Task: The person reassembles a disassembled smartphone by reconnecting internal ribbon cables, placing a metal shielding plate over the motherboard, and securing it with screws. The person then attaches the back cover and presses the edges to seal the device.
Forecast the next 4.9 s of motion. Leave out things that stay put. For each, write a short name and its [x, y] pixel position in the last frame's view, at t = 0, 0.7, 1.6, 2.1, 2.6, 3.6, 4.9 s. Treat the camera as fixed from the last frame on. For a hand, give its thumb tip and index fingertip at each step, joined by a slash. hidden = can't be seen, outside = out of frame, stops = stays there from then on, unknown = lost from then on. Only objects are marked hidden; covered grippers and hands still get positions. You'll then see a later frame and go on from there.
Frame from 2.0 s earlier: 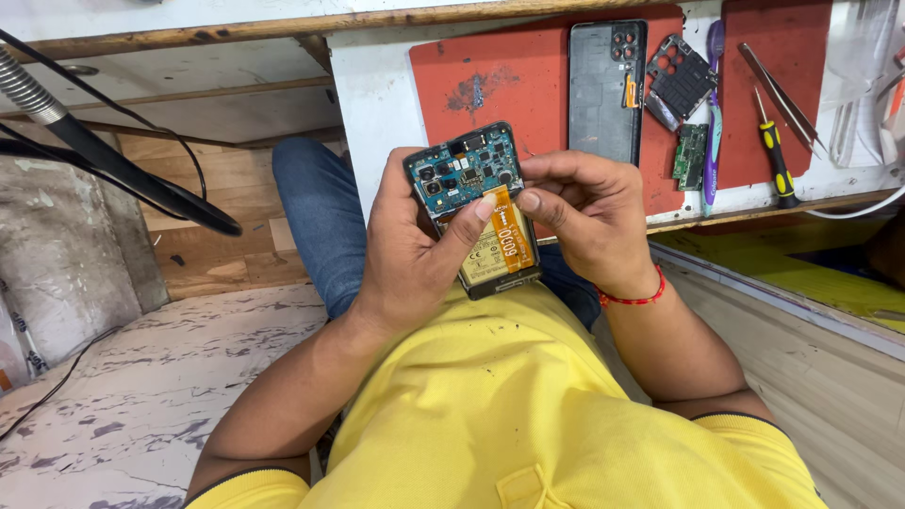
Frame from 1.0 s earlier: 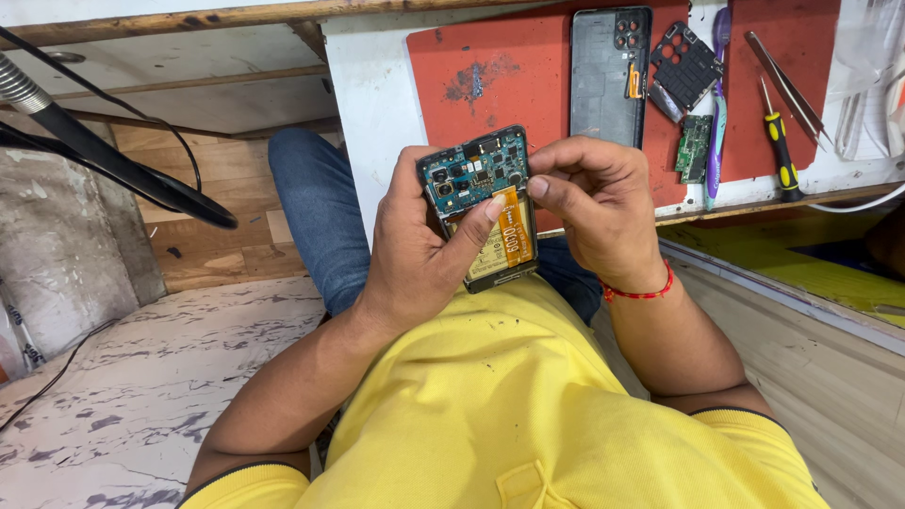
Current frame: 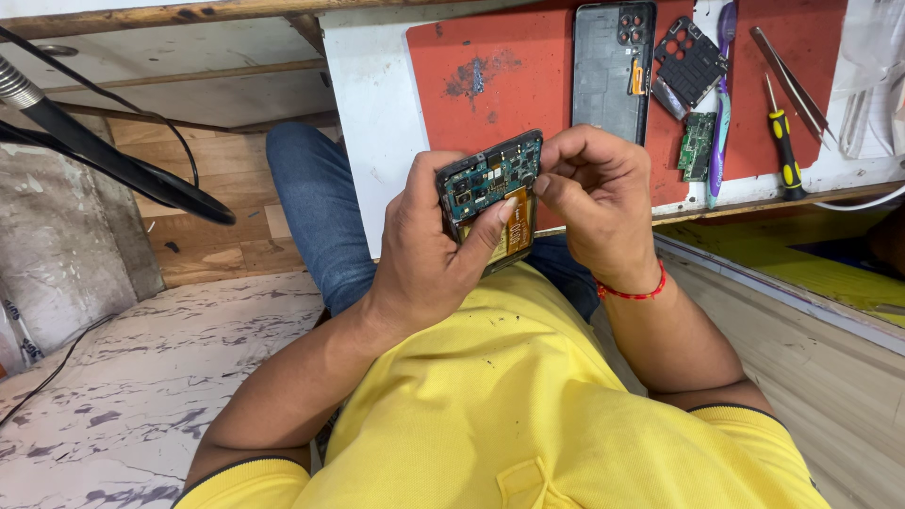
opened smartphone with exposed battery: [492, 202] [485, 196] [513, 181] [519, 184] [500, 165] [494, 190] [472, 148]
left hand: [508, 208]/[476, 179] [495, 188]/[470, 152] [486, 190]/[502, 163] [497, 194]/[509, 173] [475, 162]/[487, 137] [504, 197]/[494, 168] [463, 148]/[446, 79]
right hand: [541, 181]/[541, 170] [523, 195]/[522, 154] [513, 176]/[532, 137] [517, 177]/[525, 142] [555, 150]/[550, 107] [526, 177]/[537, 152] [505, 150]/[517, 89]

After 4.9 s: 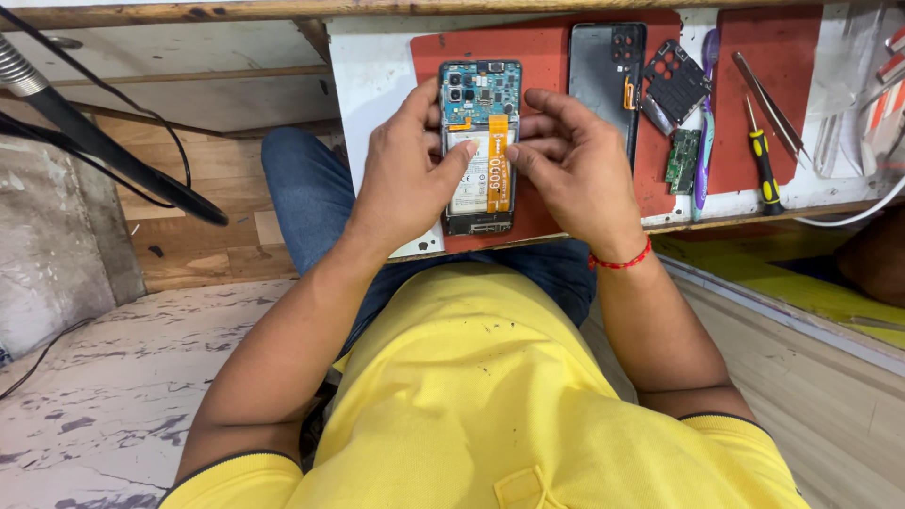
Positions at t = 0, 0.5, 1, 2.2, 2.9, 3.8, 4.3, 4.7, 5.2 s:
black motherboard shielding plate: [676, 81] [676, 81] [676, 81] [480, 97] stops
left hand: [472, 146]/[458, 78] [465, 145]/[437, 76] [472, 151]/[442, 77] [438, 114]/[433, 92] [448, 120]/[440, 92] [430, 113]/[436, 93] [445, 117]/[437, 78] [418, 115]/[422, 90] [447, 117]/[448, 96]
right hand: [512, 150]/[525, 91] [644, 131]/[672, 93] [734, 140]/[756, 113] [509, 89]/[503, 58] [498, 81]/[511, 50] [503, 118]/[506, 64] [502, 121]/[488, 66] stops

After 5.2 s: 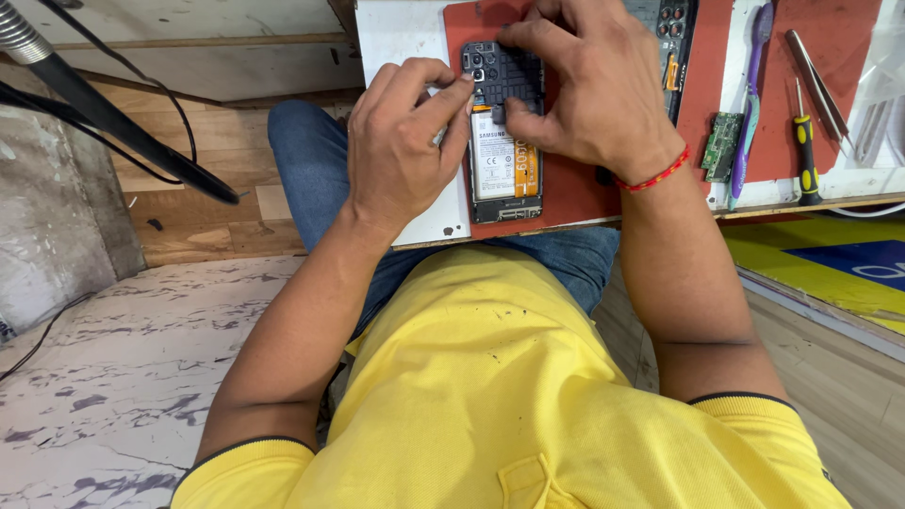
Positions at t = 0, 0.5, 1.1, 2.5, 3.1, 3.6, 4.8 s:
black motherboard shielding plate: [503, 75] [503, 77] [501, 75] [526, 134] [465, 53] [444, 74] [441, 74]
left hand: [468, 102]/[471, 80] [468, 117]/[467, 91] [492, 117]/[454, 39] [475, 138]/[479, 117] [417, 78]/[409, 60] [404, 99]/[394, 86] [403, 101]/[395, 90]
right hand: [519, 109]/[518, 47] [515, 113]/[513, 50] [518, 110]/[538, 38] [584, 128]/[604, 136] [593, 118]/[593, 115] [571, 122]/[579, 122] [595, 115]/[600, 116]

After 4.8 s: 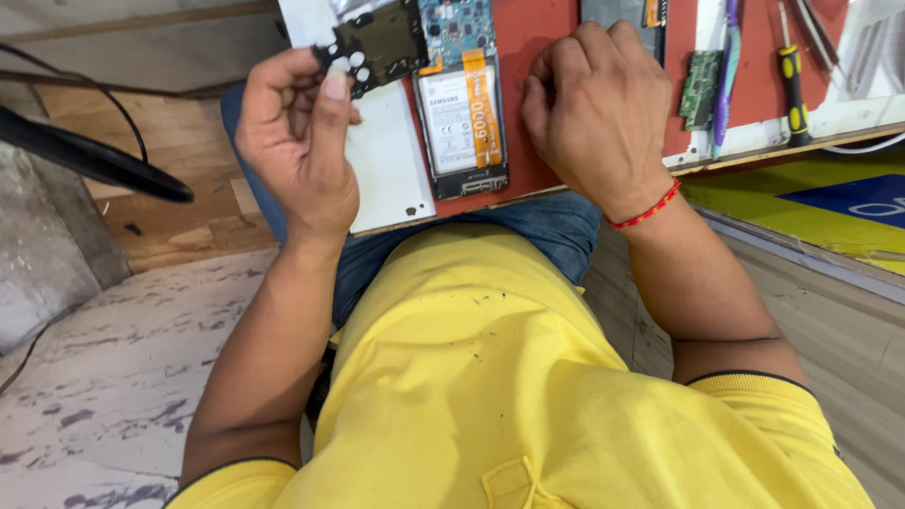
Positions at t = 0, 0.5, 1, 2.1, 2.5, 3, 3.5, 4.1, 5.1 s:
black motherboard shielding plate: [375, 47] [365, 53] [387, 52] [412, 77] [472, 114] [461, 112] [464, 48] outside [460, 29]
left hand: [337, 80]/[327, 70] [332, 86]/[322, 66] [349, 87]/[335, 67] [371, 100]/[356, 62] [430, 122]/[423, 112] [420, 116]/[421, 111] [404, 75]/[394, 41] [431, 86]/[430, 52] [421, 86]/[412, 78]

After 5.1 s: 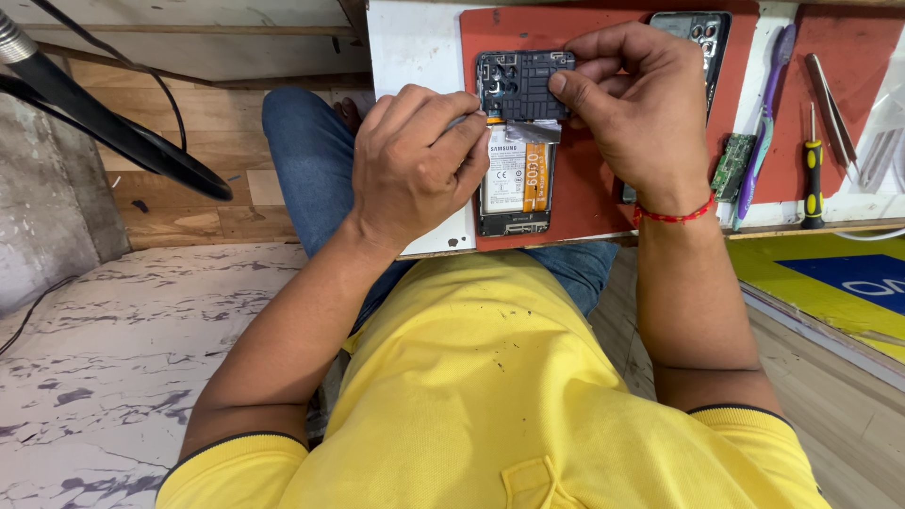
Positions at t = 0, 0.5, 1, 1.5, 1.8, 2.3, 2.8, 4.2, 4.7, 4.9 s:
black motherboard shielding plate: [525, 85] [524, 83] [524, 84] [524, 85] [526, 84] [600, 43] [629, 54] [668, 132] [581, 115] [520, 86]
left hand: [486, 133]/[479, 126] [485, 132]/[478, 121] [489, 132]/[480, 123] [487, 131]/[483, 112] [489, 134]/[485, 115] [507, 142]/[494, 77] [521, 163]/[517, 100] [560, 187]/[543, 174] [478, 118]/[483, 98] [471, 124]/[466, 91]
right hand: [558, 78]/[571, 51] [559, 73]/[569, 48] [559, 75]/[569, 51] [558, 72]/[566, 49] [556, 77]/[566, 54] [637, 40]/[651, 22] [676, 58]/[684, 39] [703, 145]/[719, 133] [620, 114]/[632, 85] [556, 75]/[564, 51]

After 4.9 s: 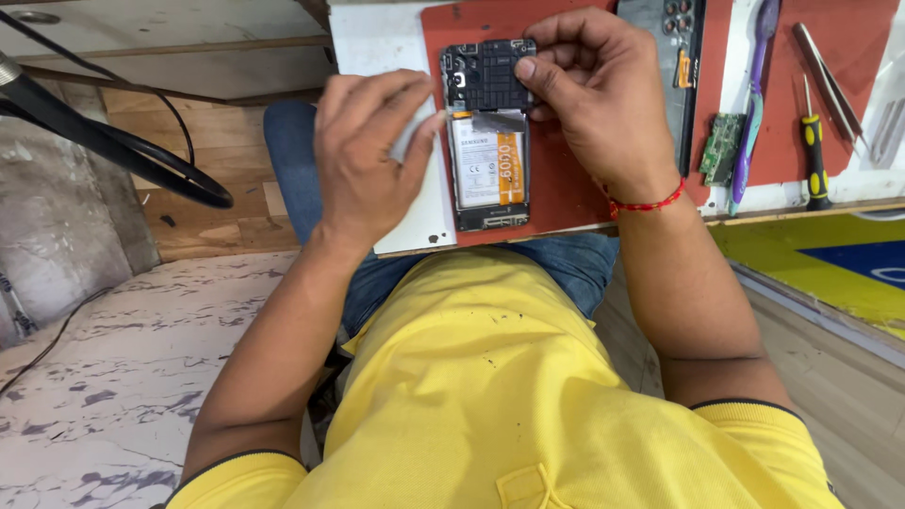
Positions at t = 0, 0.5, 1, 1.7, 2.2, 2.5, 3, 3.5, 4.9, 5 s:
opened smartphone with exposed battery: [488, 141] [488, 141] [488, 141] [488, 141] [488, 141] [488, 141] [488, 141] [488, 141] [468, 148] [466, 149]
black motherboard shielding plate: [489, 76] [482, 69] [482, 68] [469, 88] [474, 85] [475, 84] [479, 82] [465, 90] stops
left hand: [441, 116]/[431, 83] [449, 123]/[446, 98] [451, 125]/[450, 101] [454, 112]/[444, 84] [469, 107]/[457, 50] [468, 110]/[455, 49] [463, 109]/[440, 53] [456, 125]/[420, 35] [420, 181]/[412, 133] [409, 178]/[399, 131]
right hand: [523, 62]/[531, 38] [515, 61]/[524, 33] [518, 62]/[525, 32] [494, 103]/[502, 42] [511, 100]/[514, 51] [489, 104]/[502, 49] [495, 108]/[503, 43] [477, 120]/[501, 40] [484, 211]/[497, 149] [488, 211]/[499, 149]

